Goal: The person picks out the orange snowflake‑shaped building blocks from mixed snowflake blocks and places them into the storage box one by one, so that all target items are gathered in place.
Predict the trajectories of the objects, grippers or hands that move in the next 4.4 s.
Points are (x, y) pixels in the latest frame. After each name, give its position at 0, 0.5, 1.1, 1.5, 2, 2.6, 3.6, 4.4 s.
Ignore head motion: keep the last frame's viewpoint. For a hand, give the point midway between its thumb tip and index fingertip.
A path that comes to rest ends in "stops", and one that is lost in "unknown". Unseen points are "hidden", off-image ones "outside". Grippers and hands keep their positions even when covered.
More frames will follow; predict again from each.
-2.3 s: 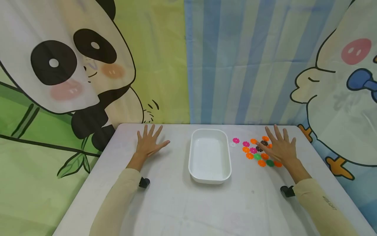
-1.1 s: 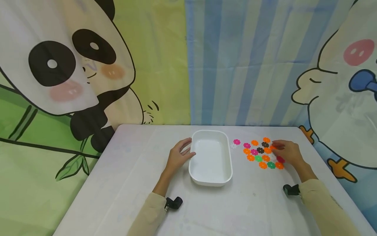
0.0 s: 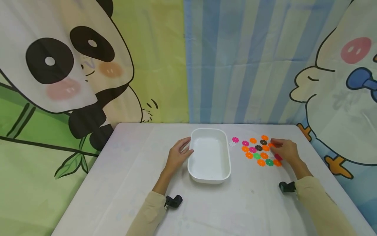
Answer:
orange snowflake block: (272, 146) (273, 145) (272, 145) (269, 141) (249, 130) (220, 120) (197, 132) (198, 139)
right hand: (271, 145) (272, 146) (270, 148) (268, 143) (247, 130) (219, 121) (196, 132) (197, 140)

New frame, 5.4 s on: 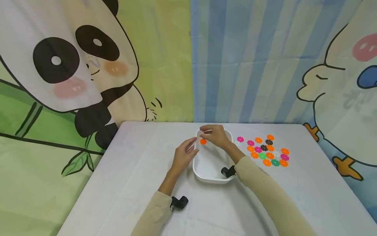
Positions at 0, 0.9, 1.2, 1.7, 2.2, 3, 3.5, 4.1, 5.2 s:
orange snowflake block: (270, 137) (270, 137) (270, 137) (269, 138) (270, 137) (265, 134) (244, 117) (211, 118) (200, 139)
right hand: (200, 132) (267, 133) (269, 136) (270, 136) (269, 136) (264, 134) (243, 117) (211, 118) (199, 140)

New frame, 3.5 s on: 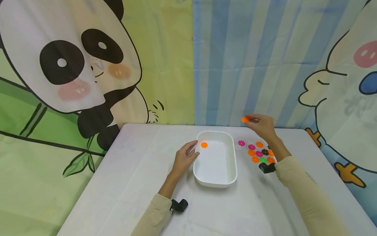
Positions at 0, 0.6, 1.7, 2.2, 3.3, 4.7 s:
orange snowflake block: (245, 120) (212, 120) (202, 142) (202, 150) stops
right hand: (244, 120) (212, 120) (200, 142) (201, 150) (205, 145) (235, 120)

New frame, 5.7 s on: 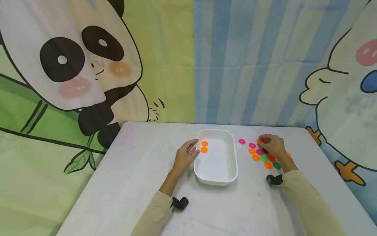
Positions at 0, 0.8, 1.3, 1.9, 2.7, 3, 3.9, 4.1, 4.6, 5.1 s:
orange snowflake block: (260, 142) (249, 134) (225, 136) (204, 149) (203, 155) stops
right hand: (258, 141) (247, 134) (222, 137) (201, 149) (198, 155) (199, 155) (242, 137) (258, 142) (269, 151) (271, 151)

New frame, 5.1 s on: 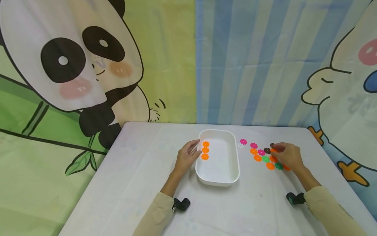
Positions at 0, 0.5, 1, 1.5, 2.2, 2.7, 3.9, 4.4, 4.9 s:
orange snowflake block: (274, 150) (272, 148) (248, 139) (221, 144) (204, 158) (204, 162) stops
right hand: (273, 151) (270, 147) (246, 140) (219, 145) (202, 159) (201, 163) (231, 145) (276, 147) (289, 154)

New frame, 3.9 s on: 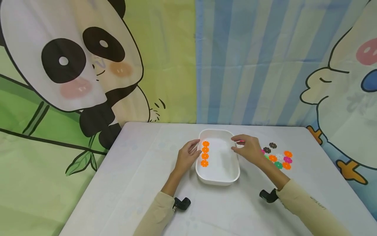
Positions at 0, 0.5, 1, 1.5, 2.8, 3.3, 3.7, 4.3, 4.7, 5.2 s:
orange snowflake block: (287, 153) (287, 153) (287, 153) (287, 153) (288, 154) (276, 144) (250, 136) (218, 145) (209, 158) (203, 169)
right hand: (231, 144) (275, 146) (289, 153) (288, 153) (287, 156) (275, 145) (249, 137) (218, 146) (208, 158) (202, 169)

